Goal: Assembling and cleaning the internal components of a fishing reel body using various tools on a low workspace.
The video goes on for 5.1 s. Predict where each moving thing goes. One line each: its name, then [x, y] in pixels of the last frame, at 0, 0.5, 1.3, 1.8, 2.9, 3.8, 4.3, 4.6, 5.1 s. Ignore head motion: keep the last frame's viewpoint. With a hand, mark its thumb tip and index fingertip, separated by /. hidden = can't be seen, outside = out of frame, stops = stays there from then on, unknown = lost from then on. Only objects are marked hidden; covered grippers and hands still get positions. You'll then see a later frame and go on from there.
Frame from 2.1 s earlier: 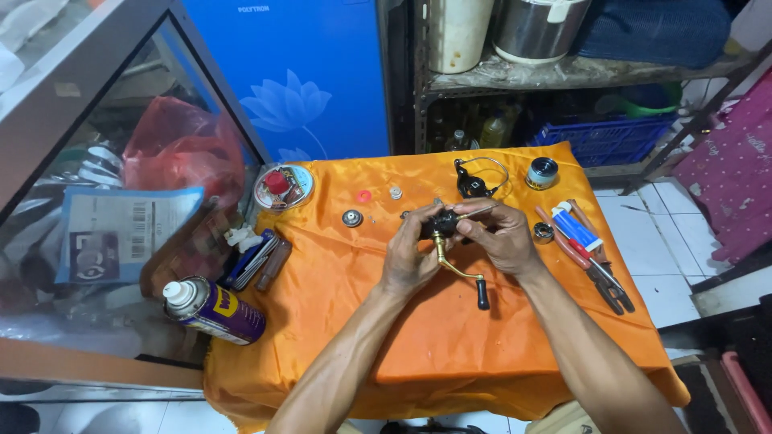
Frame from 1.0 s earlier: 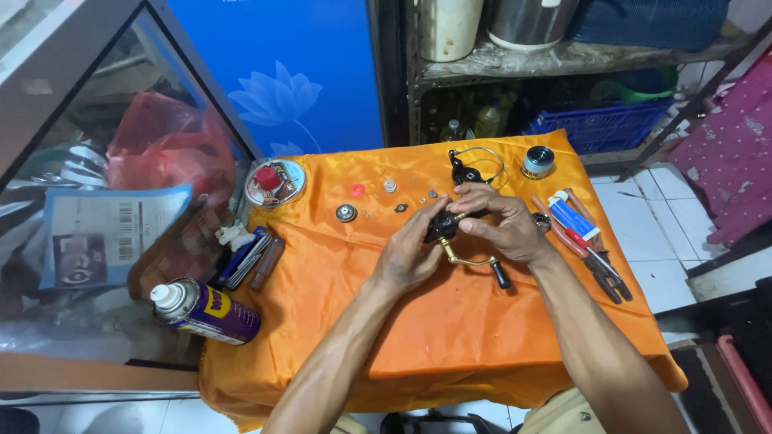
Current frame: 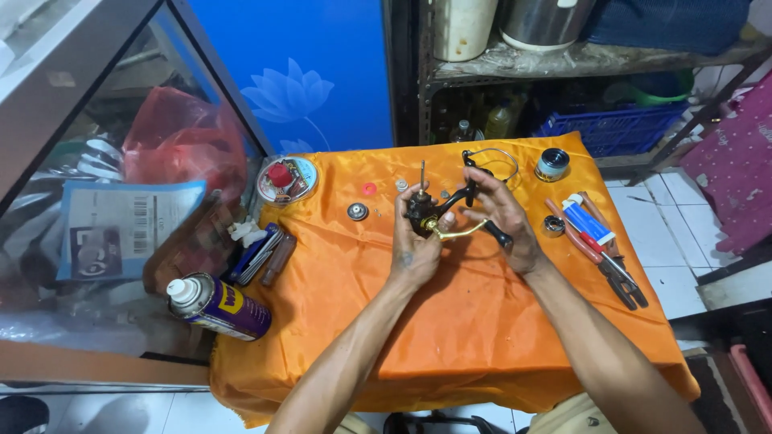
black fishing reel body with gold crank handle: [423, 212] [442, 212] [438, 209] [442, 214] [455, 226] [437, 223] [429, 221] stops
left hand: [451, 213]/[424, 183] [449, 223]/[450, 191] [446, 217]/[441, 189] [453, 221]/[445, 191] [469, 237]/[459, 205] [458, 223]/[433, 207] [452, 216]/[426, 203] stops
right hand: [520, 222]/[469, 169] [549, 182]/[472, 171] [482, 190]/[480, 184] [495, 185]/[492, 178] [464, 229]/[466, 211] [490, 197]/[498, 182] [485, 191]/[483, 198] [465, 210]/[464, 202] [465, 215]/[465, 205]

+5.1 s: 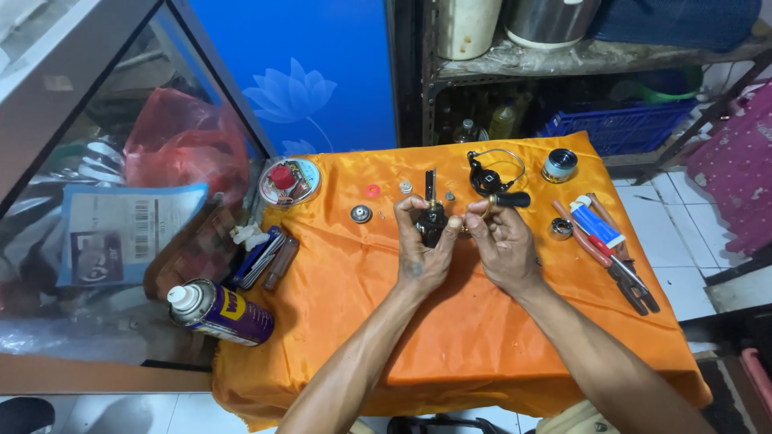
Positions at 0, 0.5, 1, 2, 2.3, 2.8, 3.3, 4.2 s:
black fishing reel body with gold crank handle: [432, 223] [419, 217] [415, 214] [446, 236] [442, 236] [448, 234] [450, 232] [415, 219]
left hand: [458, 220]/[428, 209] [438, 209]/[412, 198] [435, 207]/[407, 195] [414, 235]/[436, 213] [396, 225]/[441, 220] [412, 206]/[458, 216] [448, 234]/[472, 208] [412, 232]/[429, 181]
right hand: [471, 219]/[471, 208] [459, 249]/[452, 240] [479, 217]/[466, 200] [457, 244]/[460, 222] [457, 245]/[465, 224] [456, 243]/[465, 237] [457, 243]/[467, 233] [468, 223]/[460, 209]

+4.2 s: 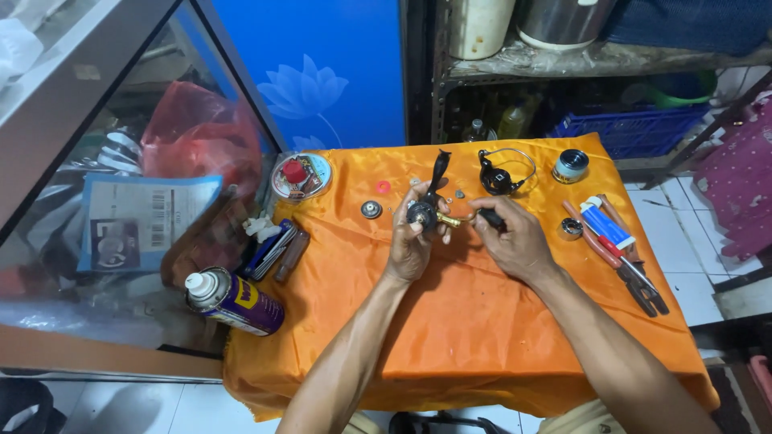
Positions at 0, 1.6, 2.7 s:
left hand: [420, 227]/[438, 178] [408, 198]/[433, 194] [401, 196]/[432, 187]
right hand: [475, 220]/[468, 206] [476, 232]/[479, 200] [240, 220]/[241, 210]

